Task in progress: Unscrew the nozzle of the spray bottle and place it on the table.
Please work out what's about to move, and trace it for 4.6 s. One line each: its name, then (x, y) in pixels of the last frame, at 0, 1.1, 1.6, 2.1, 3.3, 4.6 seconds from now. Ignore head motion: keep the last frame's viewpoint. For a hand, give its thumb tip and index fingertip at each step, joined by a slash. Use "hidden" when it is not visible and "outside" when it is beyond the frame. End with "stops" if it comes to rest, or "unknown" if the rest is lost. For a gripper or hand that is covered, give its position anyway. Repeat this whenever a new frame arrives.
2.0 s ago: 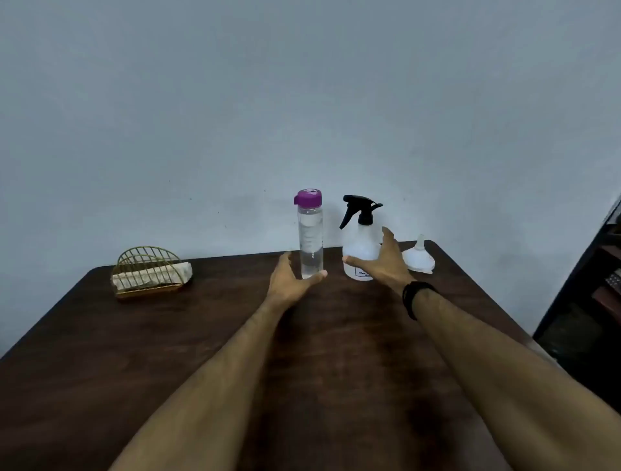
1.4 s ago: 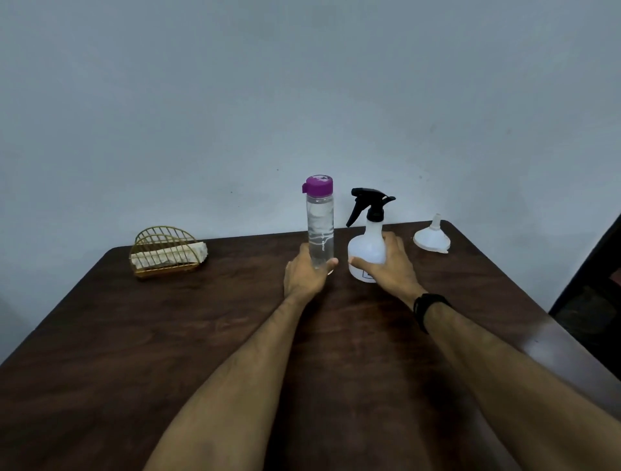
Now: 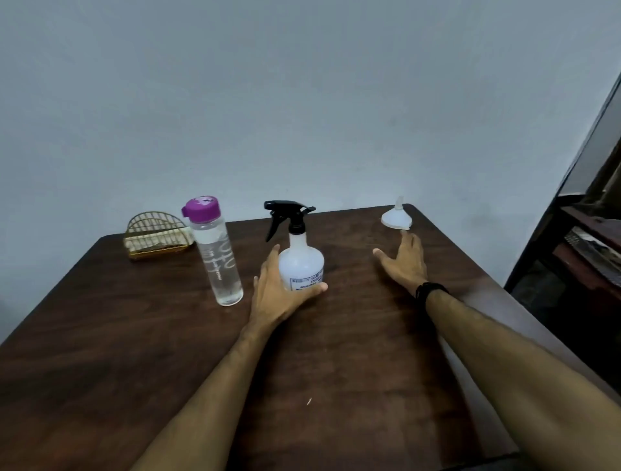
white spray bottle: (301, 266) (300, 268) (311, 281) stops
black spray nozzle with tube: (290, 213) (289, 215) (300, 224) (306, 230) (314, 236) (126, 91)
white plastic funnel: (397, 217) (379, 256) (385, 261) stops
left hand: (326, 284)/(276, 247) (323, 287)/(287, 251) (325, 290)/(300, 262) (312, 259)/(313, 247) (315, 249)/(298, 221) (180, 153)/(170, 146)
right hand: (375, 249)/(403, 232) (369, 266)/(370, 252) (316, 271)/(323, 246) (303, 293)/(309, 262) (300, 294)/(309, 262) (297, 297)/(308, 262)

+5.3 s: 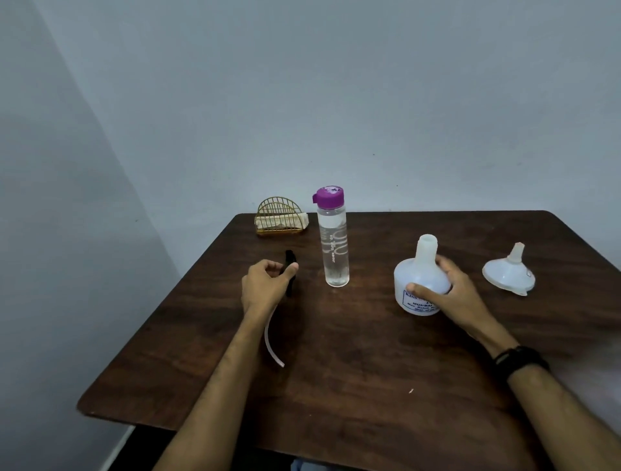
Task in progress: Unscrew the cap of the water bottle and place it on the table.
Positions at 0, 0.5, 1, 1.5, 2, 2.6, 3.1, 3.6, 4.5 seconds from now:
clear water bottle: (334, 245) (334, 245) (346, 249) (362, 267) (363, 269) (360, 267) (361, 267) (362, 269) (362, 261)
purple bottle cap: (329, 196) (329, 196) (349, 204) (363, 216) (362, 215) (359, 215) (364, 217) (368, 216) (302, 249)
white spray bottle: (421, 281) (424, 278) (437, 274) stops
black spray nozzle with tube: (289, 264) (323, 277) stops
left hand: (295, 261)/(283, 268) (339, 242)/(304, 215) (355, 213)/(349, 194) (389, 219)/(376, 215) (397, 207)/(369, 209) (396, 218)/(350, 188) (377, 228)/(351, 196) (368, 229)/(366, 195) (318, 247)/(305, 235)
right hand: (410, 289)/(420, 257) (407, 287)/(425, 253) (350, 281)/(370, 244) (345, 265)/(364, 234) (345, 260)/(366, 228) (341, 262)/(366, 232) (342, 264)/(368, 231) stops

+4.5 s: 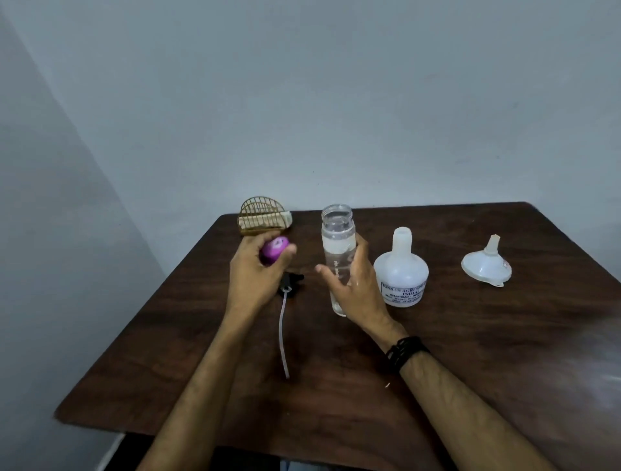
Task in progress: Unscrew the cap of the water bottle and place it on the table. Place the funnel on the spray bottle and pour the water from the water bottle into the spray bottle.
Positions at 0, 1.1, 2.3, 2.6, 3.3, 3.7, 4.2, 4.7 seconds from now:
clear water bottle: (340, 258) (342, 261) (340, 252) (340, 252) (340, 252) (340, 252) (341, 250) (335, 224)
purple bottle cap: (276, 249) (264, 316) stops
white spray bottle: (401, 273) (401, 273) (405, 268) (415, 275) (419, 279) (406, 281) stops
white plastic funnel: (487, 264) (487, 264) (451, 270) (463, 212) (420, 216) (418, 215) (411, 215) (411, 215)
left hand: (293, 246)/(281, 233) (367, 295)/(340, 257) (422, 273)/(385, 243) (420, 273)/(404, 249) (429, 277)/(408, 250) (364, 265)/(322, 252) (361, 274)/(342, 260) (335, 249)/(325, 231)
right hand: (317, 267)/(346, 232) (359, 258)/(384, 233) (453, 285)/(458, 262) (442, 226)/(449, 210) (406, 239)/(422, 209) (401, 238)/(416, 208) (399, 235)/(400, 220) (399, 236)/(399, 221)

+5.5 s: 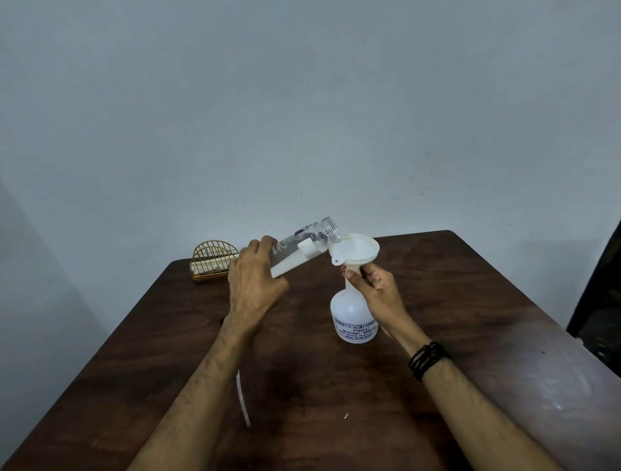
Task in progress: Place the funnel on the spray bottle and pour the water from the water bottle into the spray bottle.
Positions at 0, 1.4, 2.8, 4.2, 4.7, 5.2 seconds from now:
clear water bottle: (288, 254) (284, 247) (282, 245) (281, 241) stops
left hand: (278, 279)/(273, 252) (268, 269)/(270, 240) (263, 267)/(269, 238) (262, 262)/(267, 231) (262, 260)/(266, 230) (260, 257)/(264, 227)

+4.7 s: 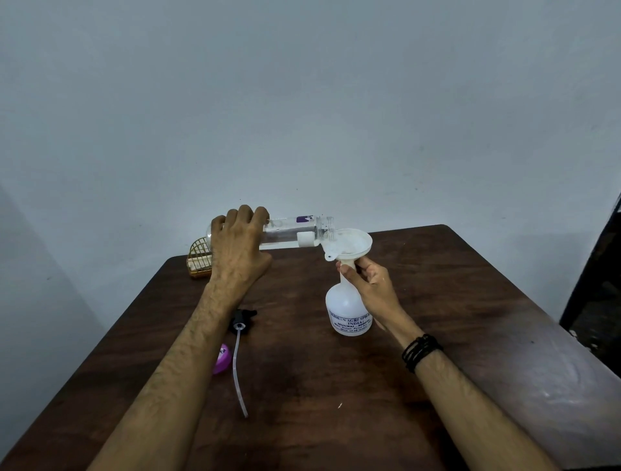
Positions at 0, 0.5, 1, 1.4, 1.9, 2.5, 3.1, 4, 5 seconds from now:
clear water bottle: (275, 233) (274, 232) (272, 229) (271, 230) (270, 227) (270, 225) (269, 220) (275, 213) (291, 281)
left hand: (257, 254)/(260, 224) (255, 252)/(259, 222) (252, 250)/(256, 221) (253, 251)/(256, 221) (250, 245)/(255, 217) (248, 238)/(255, 214) (242, 235)/(254, 207) (241, 220)/(265, 194) (315, 305)/(292, 285)

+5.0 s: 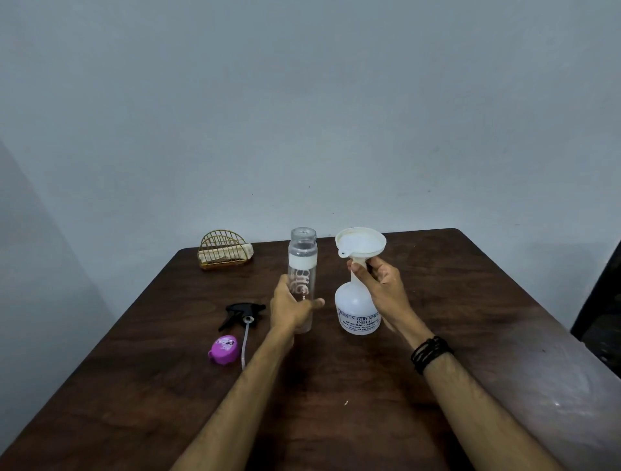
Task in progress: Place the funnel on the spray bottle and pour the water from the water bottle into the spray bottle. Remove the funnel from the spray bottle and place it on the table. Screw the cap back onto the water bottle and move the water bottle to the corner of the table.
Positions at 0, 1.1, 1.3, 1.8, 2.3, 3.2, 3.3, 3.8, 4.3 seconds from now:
purple bottle cap: (224, 350) (224, 350) (224, 350) (224, 350) (234, 313) (255, 234) (268, 228) (291, 240) (289, 244)
white plastic funnel: (360, 245) (417, 292) (419, 324) (409, 327) stops
left hand: (325, 303)/(302, 282) (316, 316)/(296, 299) (317, 315)/(295, 299) (267, 311)/(252, 290) (261, 307)/(248, 308) (260, 228)/(255, 219) (277, 225)/(273, 212) (307, 242)/(297, 227) (291, 235)/(289, 230)
right hand: (352, 263)/(350, 252) (421, 279)/(423, 270) (413, 308)/(421, 306) (374, 286)/(385, 274) (299, 312)/(317, 276) (288, 309)/(307, 280) stops

